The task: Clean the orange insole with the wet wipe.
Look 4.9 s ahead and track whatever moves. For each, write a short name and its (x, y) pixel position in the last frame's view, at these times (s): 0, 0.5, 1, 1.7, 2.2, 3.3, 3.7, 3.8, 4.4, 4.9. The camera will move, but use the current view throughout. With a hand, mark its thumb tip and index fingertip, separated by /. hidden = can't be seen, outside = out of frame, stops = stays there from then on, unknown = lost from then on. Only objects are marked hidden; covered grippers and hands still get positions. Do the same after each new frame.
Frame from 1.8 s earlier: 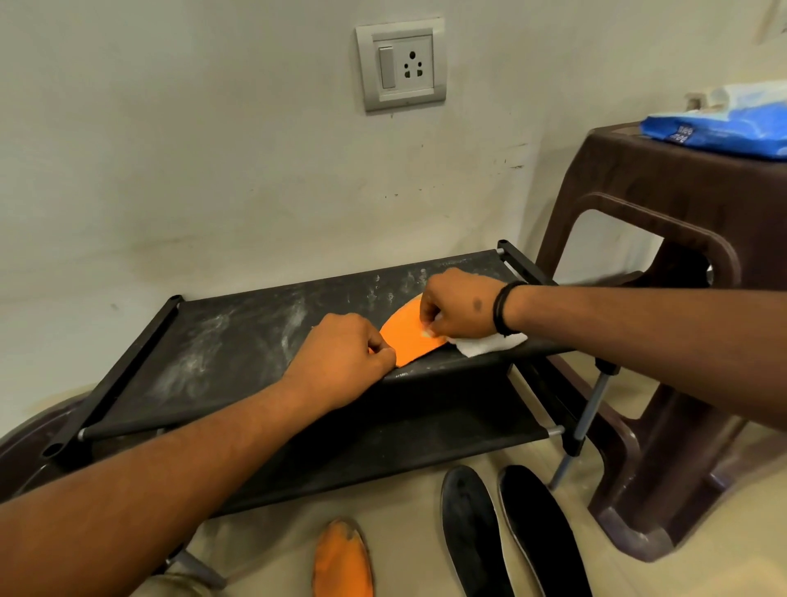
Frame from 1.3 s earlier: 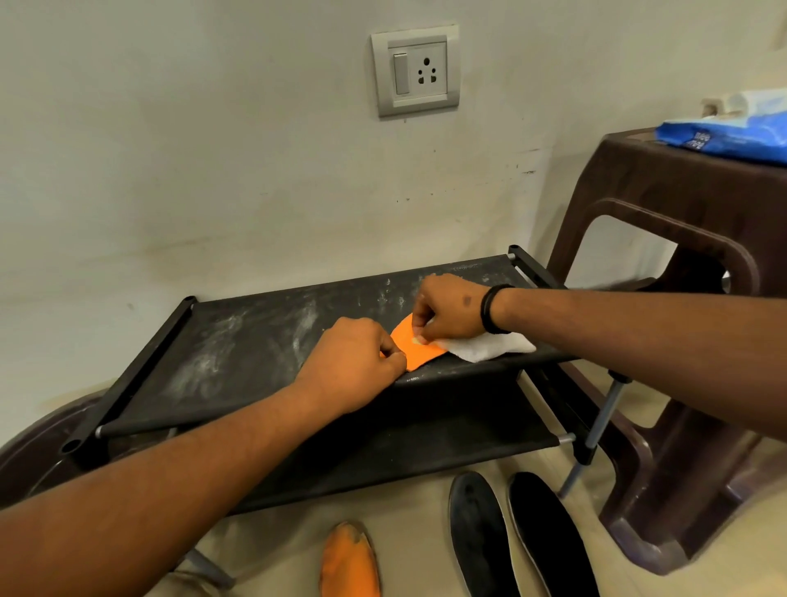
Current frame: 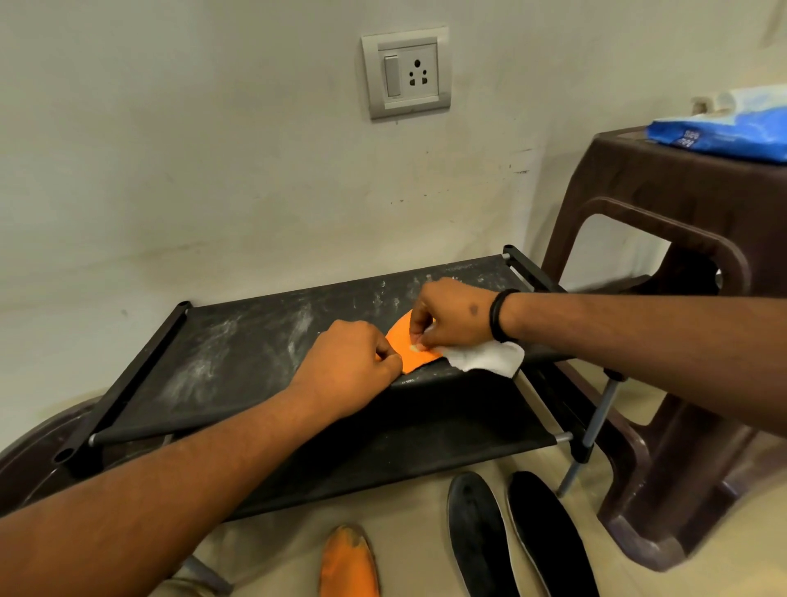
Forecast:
orange insole: (402, 343) (409, 342) (419, 334) (417, 324) (418, 324) (408, 326) (415, 331) (403, 328) (418, 335) (417, 334)
white wet wipe: (481, 356) (504, 366) (507, 328) (507, 362) (506, 358) (496, 358) (490, 348) (491, 357) (482, 342) (478, 342)
left hand: (395, 354)/(397, 371) (396, 353)/(396, 366) (403, 344)/(405, 349) (421, 348)/(432, 344) (420, 348)/(433, 347) (425, 346)/(403, 379) (429, 345)/(397, 379) (425, 347)/(399, 380) (423, 344)/(390, 375) (423, 345)/(387, 376)
right hand: (421, 335)/(422, 339) (447, 342)/(448, 344) (471, 287)/(463, 269) (457, 324)/(440, 328) (447, 332)/(454, 335) (430, 333)/(428, 340) (432, 318)/(432, 325) (422, 335)/(419, 344) (426, 305)/(427, 314) (423, 300)/(427, 304)

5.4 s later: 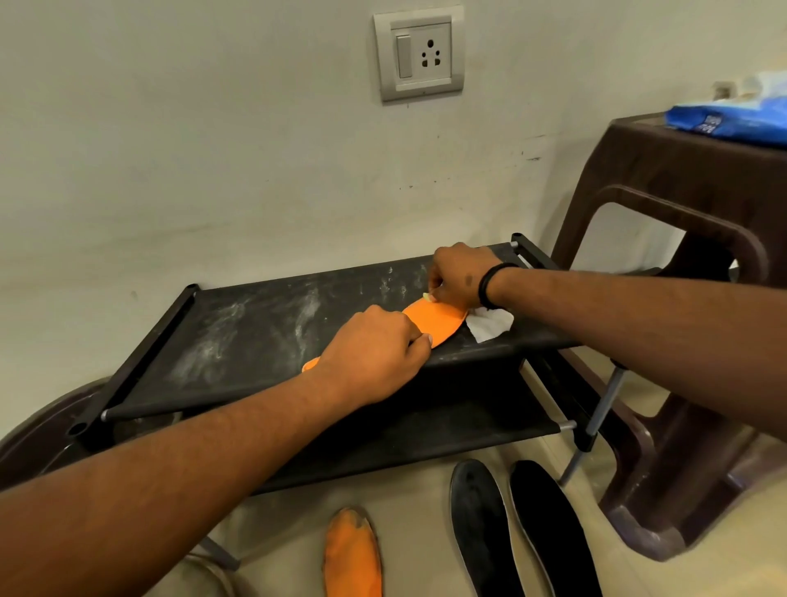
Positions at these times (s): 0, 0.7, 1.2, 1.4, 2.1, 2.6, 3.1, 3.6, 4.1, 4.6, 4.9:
orange insole: (425, 320) (415, 316) (426, 319) (427, 318) (428, 317) (425, 318) (423, 319) (413, 330) (410, 333) (403, 339) (405, 337)
white wet wipe: (487, 322) (496, 339) (508, 318) (501, 317) (522, 323) (505, 319) (523, 325) (456, 317) (514, 331) (490, 328) (482, 327)
left hand: (431, 330)/(393, 360) (428, 334)/(393, 365) (430, 330)/(394, 360) (431, 330)/(395, 361) (431, 331)/(395, 362) (432, 332)/(397, 363) (428, 332)/(395, 365) (416, 345)/(415, 330) (394, 337)/(404, 335) (364, 339)/(400, 327) (364, 338)/(394, 323)
right hand: (434, 290)/(433, 293) (439, 323)/(440, 329) (454, 289)/(451, 290) (450, 283)/(448, 286) (469, 300)/(475, 305) (460, 285)/(462, 292) (449, 307)/(456, 315) (447, 328)/(453, 334) (435, 319)/(438, 325) (419, 313)/(416, 318) (422, 294)/(424, 300)

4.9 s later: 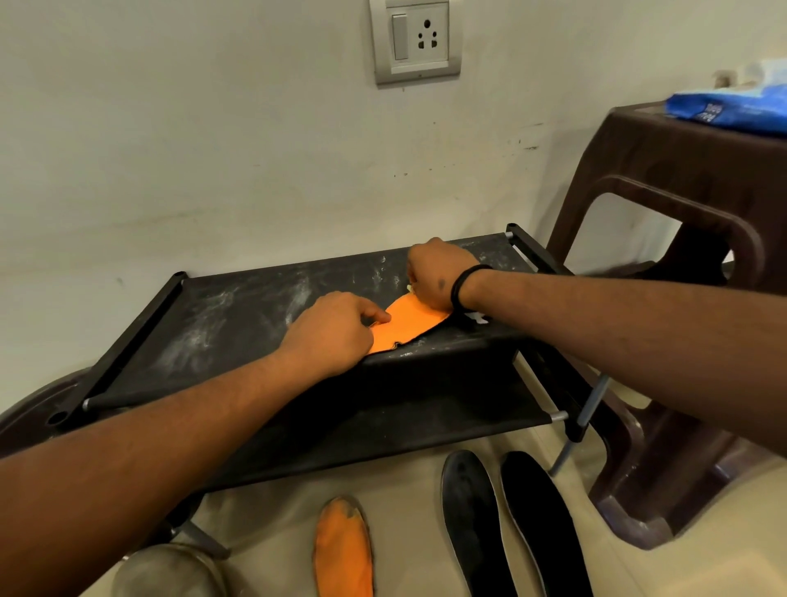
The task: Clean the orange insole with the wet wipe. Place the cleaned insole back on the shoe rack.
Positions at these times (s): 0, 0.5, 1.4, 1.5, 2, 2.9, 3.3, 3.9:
orange insole: (397, 326) (391, 328) (403, 320) (398, 319) (408, 317) (405, 321) (390, 320) (405, 307)
white wet wipe: (476, 318) (488, 315) (434, 315) (423, 329) (508, 314) (473, 321) (476, 324) (495, 342)
left hand: (356, 327)/(387, 312) (361, 327)/(374, 320) (408, 331)/(393, 339) (411, 333)/(393, 341) (413, 336)/(395, 337) (412, 336)/(389, 334) (417, 344)/(360, 327) (415, 283)/(382, 293)
right hand: (416, 283)/(418, 289) (414, 313)/(416, 314) (437, 310)/(439, 320) (422, 330)/(424, 338) (456, 286)/(453, 289) (413, 284)/(416, 285) (413, 330)/(423, 333) (489, 268)/(479, 256)

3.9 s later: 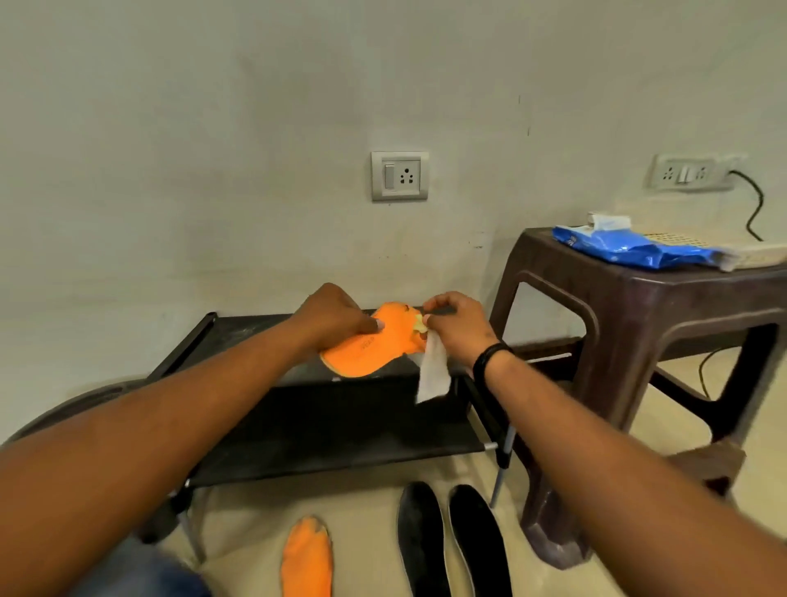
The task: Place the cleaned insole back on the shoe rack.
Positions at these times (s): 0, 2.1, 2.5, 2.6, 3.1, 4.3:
orange insole: (376, 341) (375, 567) (369, 561) stops
orange insole: (307, 561) (310, 590) (331, 546) (326, 517) (326, 394) (377, 356)
white wet wipe: (432, 367) outside outside outside (396, 406) (415, 336)
left hand: (383, 324)/(363, 330) outside (320, 574)/(311, 570) (321, 521)/(316, 515) (360, 317)/(349, 335) (394, 359)/(391, 345)
right hand: (430, 320)/(423, 312) outside (342, 587)/(339, 540) (336, 552)/(329, 518) (371, 354)/(368, 360) (418, 334)/(411, 337)

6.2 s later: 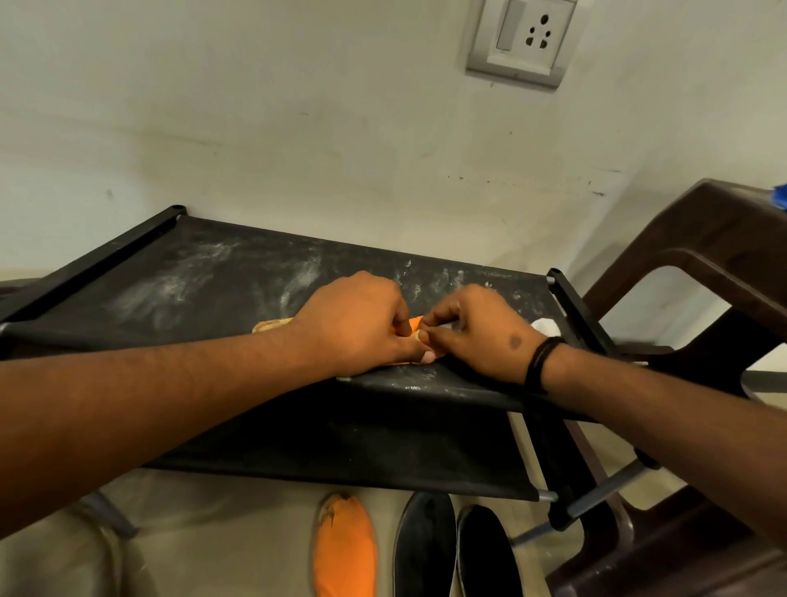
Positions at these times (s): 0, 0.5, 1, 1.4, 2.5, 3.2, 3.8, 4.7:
white wet wipe: (545, 327) (432, 326) (435, 325) (437, 340) (533, 361) (462, 346) (519, 357) (534, 359)
left hand: (433, 352)/(404, 343) (433, 353)/(394, 349) (433, 353)/(393, 357) (439, 353)/(391, 343) (439, 354)/(390, 351) stops
right hand: (427, 330)/(420, 332) (436, 316)/(430, 317) (442, 322)/(433, 328) (439, 334)/(431, 332) (461, 310)/(455, 310) (459, 343)/(457, 339) (469, 325)/(467, 318) (461, 302)/(457, 298)

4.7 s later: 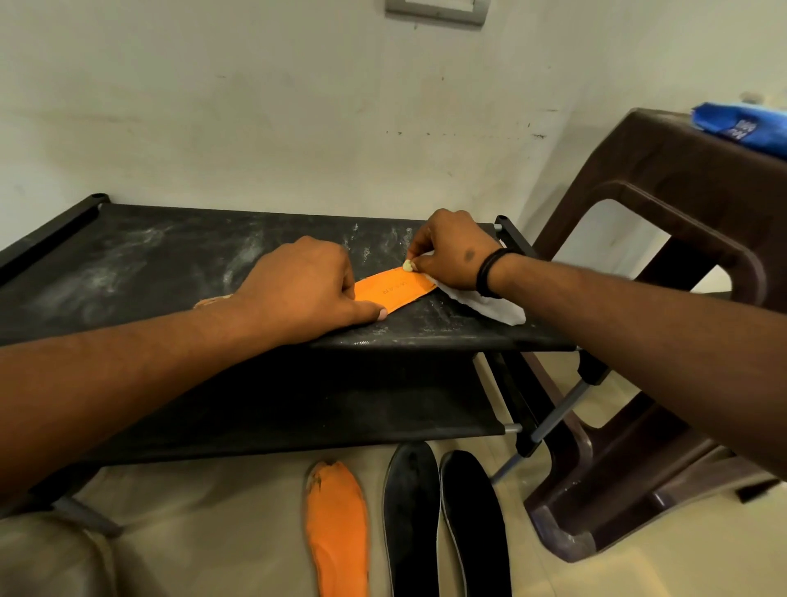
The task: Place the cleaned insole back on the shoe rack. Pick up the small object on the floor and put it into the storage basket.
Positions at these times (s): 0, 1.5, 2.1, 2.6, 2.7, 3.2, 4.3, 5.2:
white wet wipe: (487, 305) (482, 311) (487, 312) (489, 320) (407, 303) (382, 293) (460, 291) (396, 293)
right hand: (411, 260)/(408, 257) (418, 275)/(416, 275) (401, 259)/(400, 258) (407, 292)/(403, 292) (408, 299)/(408, 300) (392, 284)/(383, 284) (416, 241)/(422, 243) (395, 288)/(392, 288)

